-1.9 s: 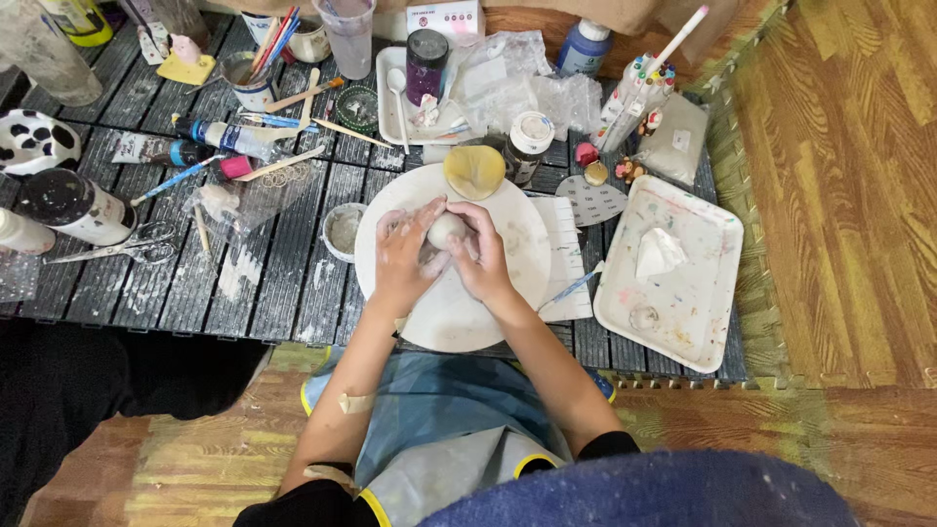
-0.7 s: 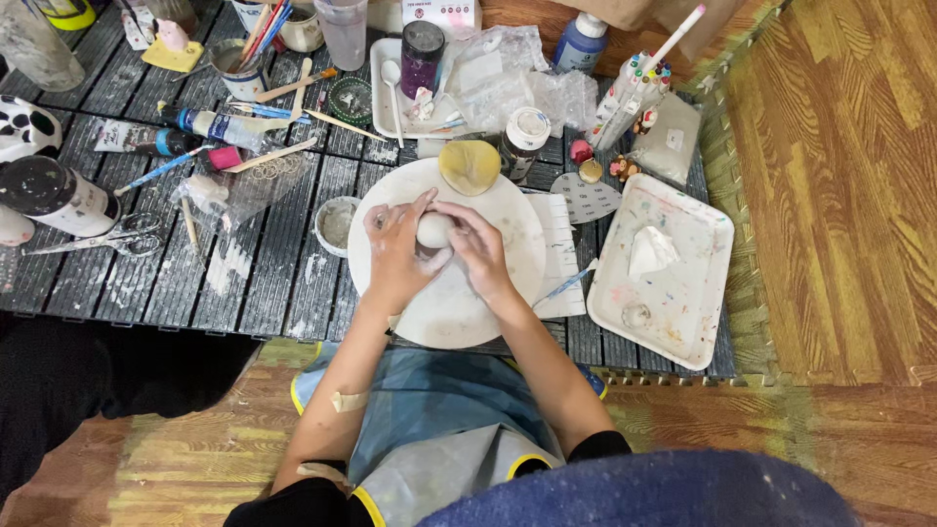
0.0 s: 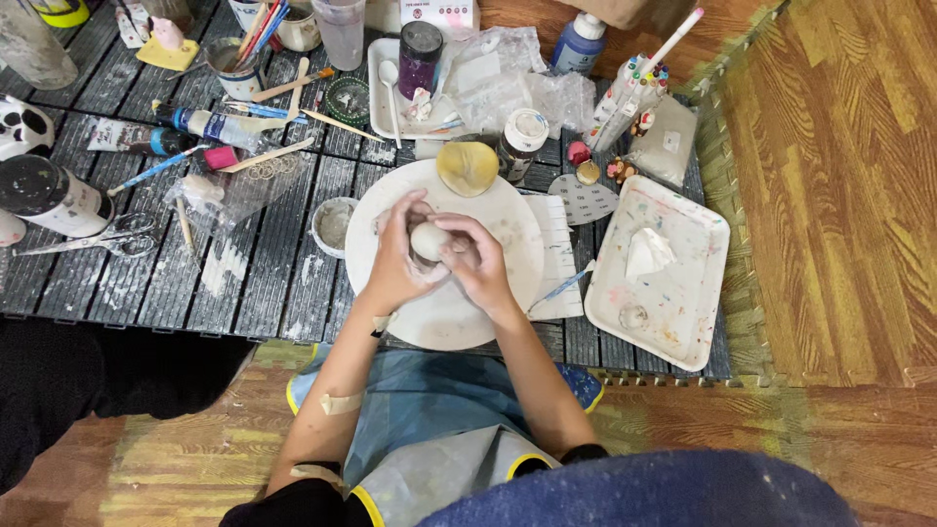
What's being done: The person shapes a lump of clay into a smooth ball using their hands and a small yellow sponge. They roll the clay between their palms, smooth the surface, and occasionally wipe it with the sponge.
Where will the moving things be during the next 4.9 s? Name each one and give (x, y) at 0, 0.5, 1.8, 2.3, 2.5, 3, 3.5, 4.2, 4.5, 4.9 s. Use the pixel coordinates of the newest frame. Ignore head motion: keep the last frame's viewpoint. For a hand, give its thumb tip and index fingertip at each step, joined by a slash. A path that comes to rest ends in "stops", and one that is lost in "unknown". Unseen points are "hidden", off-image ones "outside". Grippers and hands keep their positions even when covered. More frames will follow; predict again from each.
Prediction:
smooth grey clay ball: (429, 240) (456, 240) (470, 226) (474, 233) (479, 235) (478, 239) (474, 235) (463, 241) (468, 242) (443, 256)
left hand: (455, 261)/(423, 191) (462, 265)/(456, 216) (462, 254)/(464, 212) (465, 258)/(468, 220) (468, 259)/(471, 226) (466, 260)/(467, 220) (466, 259)/(466, 219) (474, 269)/(460, 212) (472, 265)/(464, 213) (403, 214)/(457, 191)
right hand: (441, 250)/(440, 226) (457, 254)/(464, 224) (464, 246)/(482, 204) (485, 229)/(476, 206) (475, 235)/(473, 210) (471, 240)/(470, 221) (477, 235)/(472, 211) (479, 231)/(470, 219) (461, 252)/(471, 217) (444, 260)/(440, 233)

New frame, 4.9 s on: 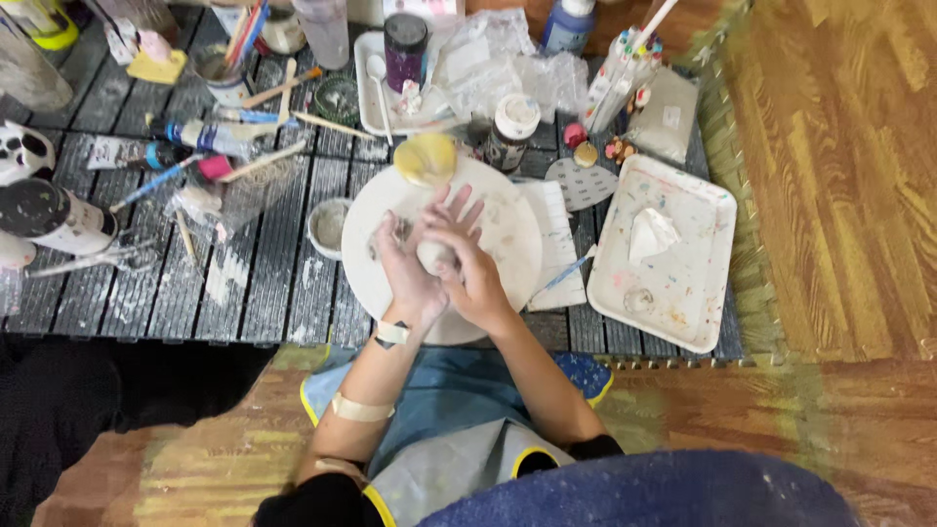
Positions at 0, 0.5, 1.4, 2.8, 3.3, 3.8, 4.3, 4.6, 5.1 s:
small yellow sponge: (426, 158) (426, 158) (434, 152) (431, 289) (436, 276) (456, 258) (429, 305) (442, 278) (452, 273)
left hand: (392, 214)/(445, 188) (423, 245)/(443, 198) (452, 254)/(454, 233) (399, 237)/(431, 239) (392, 237)/(424, 244) (397, 240)/(436, 229) (403, 242)/(441, 244) (408, 242)/(442, 245) (387, 242)/(432, 245)
right hand: (435, 259)/(430, 231) (419, 267)/(407, 212) (438, 163)/(429, 130) (425, 279)/(421, 261) (429, 271)/(429, 253) (447, 254)/(446, 241) (417, 298)/(417, 288) (435, 272)/(434, 257) (443, 268)/(443, 256)

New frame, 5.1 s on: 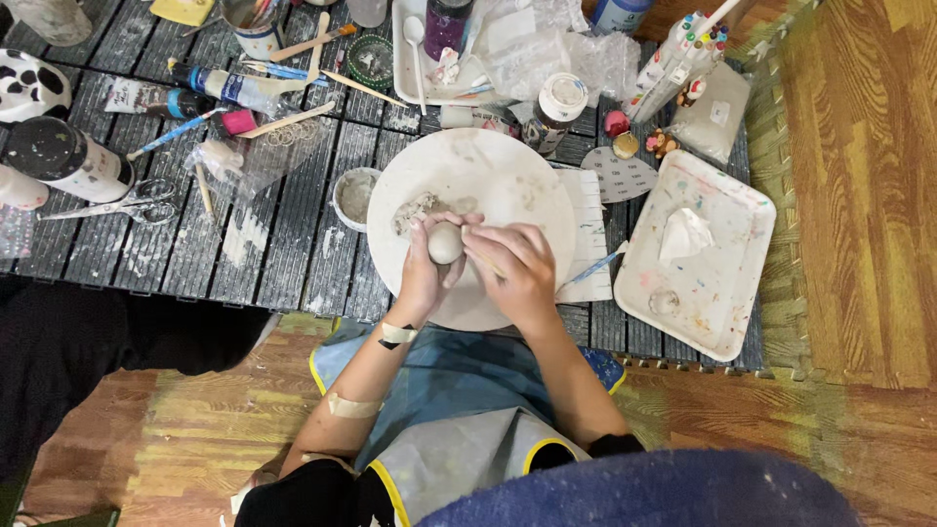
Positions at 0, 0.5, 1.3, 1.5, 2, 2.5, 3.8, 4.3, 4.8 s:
smooth grey clay ball: (445, 242) (445, 240) (455, 237) (447, 234) (464, 231) (458, 232) (475, 245) (466, 245) (454, 237)
small yellow sponge: (490, 263) (503, 258) (522, 249) (520, 252) (511, 245) (503, 279) (540, 249) (498, 273) (516, 269)
left hand: (410, 218)/(456, 224) (421, 225)/(462, 224) (430, 219)/(477, 227) (418, 217)/(470, 225) (452, 237)/(464, 204) (467, 258)/(454, 215) (480, 272)/(472, 221) (479, 270)/(460, 229) (436, 239)/(462, 217)
right hand: (468, 250)/(469, 237) (471, 257)/(469, 248) (498, 236)/(497, 226) (538, 222)/(529, 208) (513, 228)/(520, 209) (478, 261)/(475, 247) (529, 236)/(551, 200) (491, 265)/(503, 252) (524, 250)/(542, 228)

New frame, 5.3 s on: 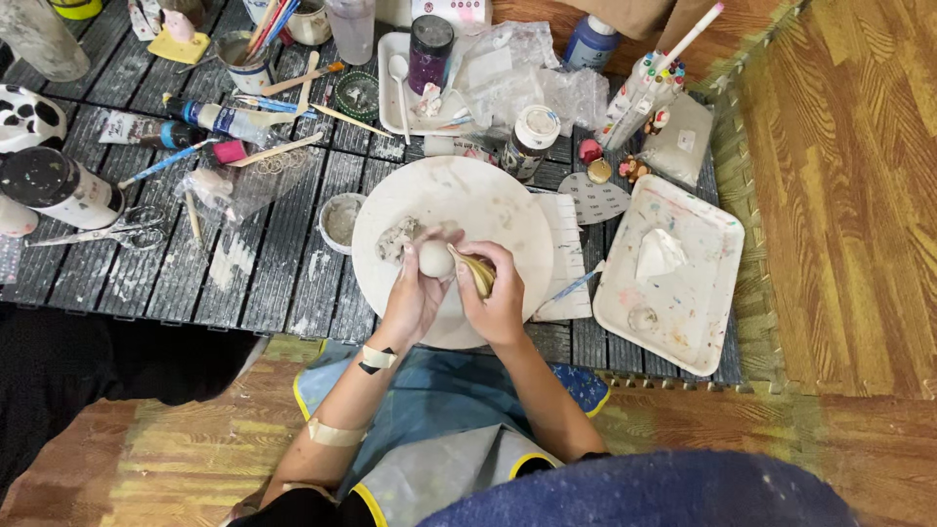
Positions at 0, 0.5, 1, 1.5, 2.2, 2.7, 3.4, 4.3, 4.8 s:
smooth grey clay ball: (435, 259) (446, 259) (435, 257) (423, 248) (449, 264) (457, 264) (458, 265) (466, 272) (458, 267)
small yellow sponge: (477, 272) (487, 276) (476, 288) (485, 285) hidden hidden hidden hidden (527, 272)
left hand: (405, 243)/(441, 228) (451, 269)/(447, 237) (422, 256)/(449, 240) (393, 245)/(426, 225) (467, 283)/(453, 241) (473, 284)/(458, 241) (470, 285)/(458, 242) (472, 291)/(462, 246) (476, 285)/(450, 236)
right hand: (462, 265)/(476, 245) (486, 255)/(490, 240) (482, 269)/(489, 255) (490, 266)/(496, 254) (472, 270)/(467, 259) (474, 260)/(472, 244) (469, 263)/(468, 245) (474, 268)/(472, 252) (536, 252)/(563, 222)

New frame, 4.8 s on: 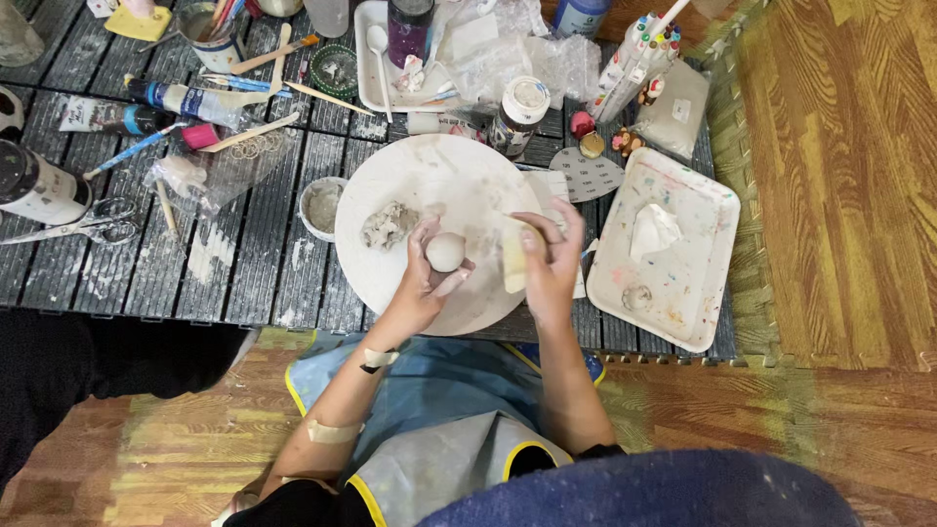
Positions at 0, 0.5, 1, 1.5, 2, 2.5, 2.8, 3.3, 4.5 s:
smooth grey clay ball: (445, 252) (450, 254) (454, 254) (454, 257) (455, 257) (450, 256) (461, 265) (454, 264) (442, 264)
small yellow sponge: (517, 255) (483, 268) (490, 291) (490, 279) (504, 268) (506, 297) (528, 286) (515, 264) (481, 261)
left hand: (465, 269)/(435, 220) (463, 269)/(445, 226) (459, 273)/(448, 227) (470, 276)/(457, 233) (471, 273)/(456, 232) (468, 275)/(448, 229) (474, 287)/(449, 230) (459, 281)/(455, 237) (443, 264)/(449, 238)
right hand: (525, 233)/(553, 201) (469, 257)/(474, 243) (468, 283)/(473, 270) (473, 266)/(479, 253) (489, 257)/(501, 243) (484, 280)/(493, 274) (543, 256)/(539, 243) (499, 259)/(518, 230) (465, 268)/(453, 256)

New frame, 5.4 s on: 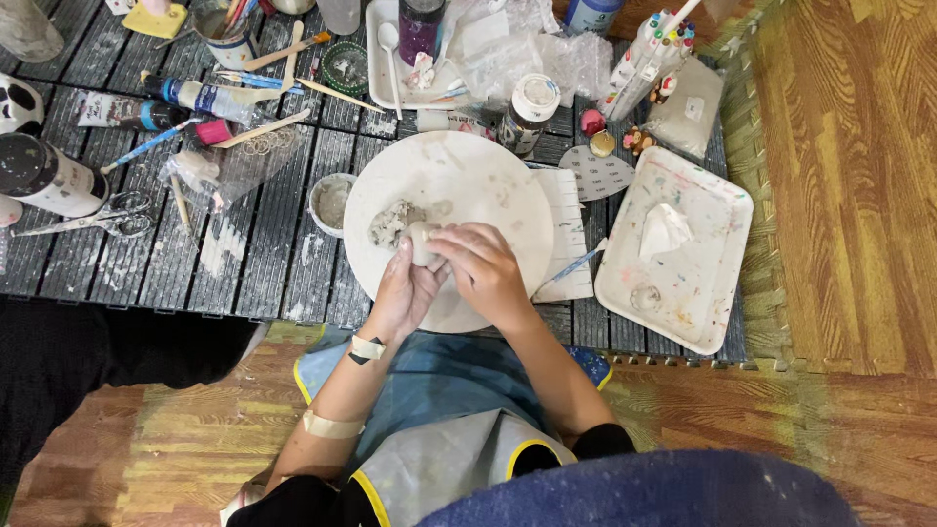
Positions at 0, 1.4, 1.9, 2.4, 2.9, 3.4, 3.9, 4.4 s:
smooth grey clay ball: (423, 243) (403, 248) (405, 245) (464, 245) (447, 256) stops
small yellow sponge: hidden hidden hidden (523, 254) (511, 255) (503, 246) (502, 230) (502, 230)
left hand: (401, 239)/(433, 227) (388, 231)/(433, 223) (387, 231)/(431, 230) (465, 273)/(451, 218) (437, 282)/(412, 232) (422, 287)/(392, 229) (364, 268)/(362, 220) (481, 205)/(484, 178)
right hand: (448, 251)/(433, 238) (429, 246)/(416, 231) (433, 283)/(419, 264) (529, 235)/(543, 213) (520, 234)/(521, 216) (506, 236)/(507, 208) (411, 272)/(401, 245) (535, 203)/(541, 161)

